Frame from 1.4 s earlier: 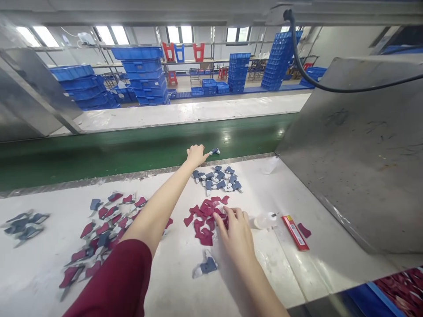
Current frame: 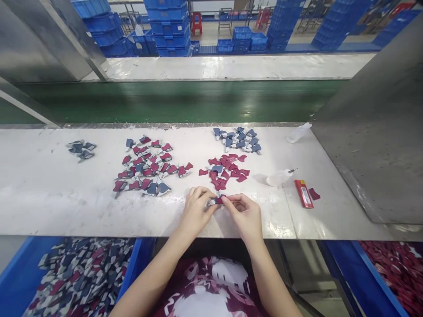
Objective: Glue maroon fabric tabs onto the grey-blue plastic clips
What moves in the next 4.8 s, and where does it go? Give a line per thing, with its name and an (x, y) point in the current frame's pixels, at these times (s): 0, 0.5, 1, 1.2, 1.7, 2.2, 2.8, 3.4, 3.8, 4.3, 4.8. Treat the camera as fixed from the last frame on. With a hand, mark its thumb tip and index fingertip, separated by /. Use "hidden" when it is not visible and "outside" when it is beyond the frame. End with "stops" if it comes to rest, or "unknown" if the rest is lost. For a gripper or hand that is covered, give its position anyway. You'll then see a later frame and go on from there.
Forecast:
grey-blue plastic clip: (217, 201) (224, 198) (230, 200) (233, 204) (237, 206) (237, 203) (236, 208) (225, 208) (192, 190) (179, 184) (179, 184)
grey-blue plastic clip: (217, 169) (217, 169) (217, 169) (217, 169) (217, 169) (217, 169) (217, 169) (217, 169) (217, 169) (217, 169) (215, 193)
maroon fabric tab: (219, 201) (223, 200) (233, 204) (238, 207) (240, 213) (239, 210) (238, 206) (223, 203) (194, 190) (179, 184) (179, 184)
translucent glue bottle with dark nozzle: (278, 178) (278, 178) (278, 178) (278, 178) (278, 178) (278, 178) (278, 178) (278, 178) (278, 178) (285, 179) (275, 191)
left hand: (217, 204)/(217, 198) (224, 205)/(223, 198) (230, 206)/(227, 197) (233, 210)/(232, 200) (236, 214)/(236, 204) (234, 211)/(236, 203) (232, 209)/(235, 204) (220, 206)/(226, 205) (189, 192)/(192, 187) (206, 174)/(215, 164) (209, 187)/(215, 184)
right hand: (222, 197)/(225, 200) (229, 197)/(231, 200) (239, 207)/(240, 207) (241, 207)/(240, 191) (244, 213)/(238, 199) (240, 208)/(237, 197) (236, 215)/(243, 197) (224, 213)/(229, 203) (259, 193)/(282, 176) (260, 190)/(271, 176) unknown

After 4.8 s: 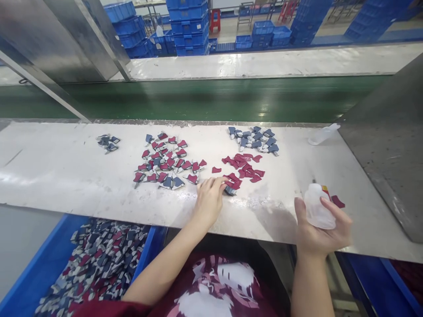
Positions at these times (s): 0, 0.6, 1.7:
grey-blue plastic clip: (229, 190) (235, 200) (236, 199)
translucent glue bottle with dark nozzle: (293, 193) (274, 209) (273, 210)
left hand: (222, 184)/(228, 181) (232, 205)/(230, 201) (232, 203)/(229, 202)

